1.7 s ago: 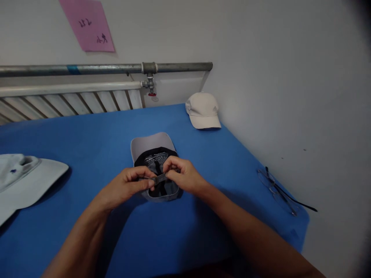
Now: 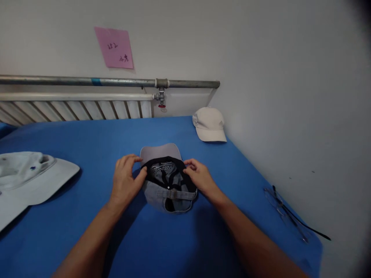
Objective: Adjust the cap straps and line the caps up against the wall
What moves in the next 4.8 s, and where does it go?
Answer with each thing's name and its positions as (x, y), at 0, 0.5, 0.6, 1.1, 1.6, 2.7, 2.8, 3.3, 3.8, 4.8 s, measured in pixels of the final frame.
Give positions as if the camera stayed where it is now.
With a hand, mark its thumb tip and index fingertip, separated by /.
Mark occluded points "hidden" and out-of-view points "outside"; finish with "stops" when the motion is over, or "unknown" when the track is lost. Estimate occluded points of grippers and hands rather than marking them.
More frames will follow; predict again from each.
gray baseball cap with white lettering: (168, 178) (170, 175) (170, 175) (169, 175) (169, 176) (173, 176) (173, 176) (175, 175) (178, 181) (162, 187)
left hand: (145, 166)/(144, 161) (160, 194)/(159, 193) (156, 190)/(154, 191) (154, 180)/(154, 182) (153, 179)/(153, 181) (150, 187)/(156, 185) (151, 186)/(157, 185) (152, 179)/(156, 181) (148, 176)/(151, 177) (136, 175)/(137, 165)
right hand: (184, 170)/(182, 166) (190, 165)/(188, 162) (192, 164)/(189, 161) (184, 170)/(180, 171) (190, 177)/(183, 174) (198, 165)/(197, 163) (198, 164)/(196, 163) (197, 161)/(196, 158) (201, 160)/(201, 156) (187, 175)/(180, 164)

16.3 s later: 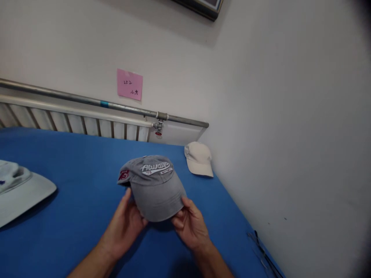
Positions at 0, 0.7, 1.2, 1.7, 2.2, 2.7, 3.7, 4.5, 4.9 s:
gray baseball cap with white lettering: (154, 185) (170, 151) (175, 156) stops
white baseball cap with small blue logo: (20, 188) (20, 188) (20, 188) (20, 188) (20, 188) (20, 188) outside (157, 178) (157, 189)
left hand: (135, 191)/(149, 191) (175, 242)/(181, 237) (178, 237)/(182, 235) (179, 237)/(182, 236) (180, 240)/(180, 238) (180, 240)/(181, 237) (27, 195)/(41, 191) (114, 193)/(117, 188) (110, 190)/(111, 180)
right hand: (180, 195)/(180, 200) (176, 158)/(174, 160) (181, 164)/(178, 165) (175, 186)/(178, 185) (176, 177)/(178, 172) (176, 178)/(178, 175) (175, 184)/(174, 183) (186, 175)/(179, 178) (177, 186)/(175, 181)

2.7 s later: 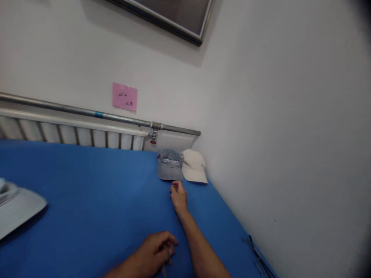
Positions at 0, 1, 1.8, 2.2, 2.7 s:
white baseball cap with small blue logo: (16, 202) outside (155, 183) (152, 191) (144, 211)
left hand: (181, 249)/(181, 246) (25, 208)/(40, 204) (114, 203)/(117, 198) (110, 201)/(111, 190) (125, 209)/(126, 190)
right hand: (174, 186)/(176, 183) (174, 192)/(173, 191) (185, 182)/(178, 186) (176, 194)/(174, 189) (146, 215)/(145, 204)

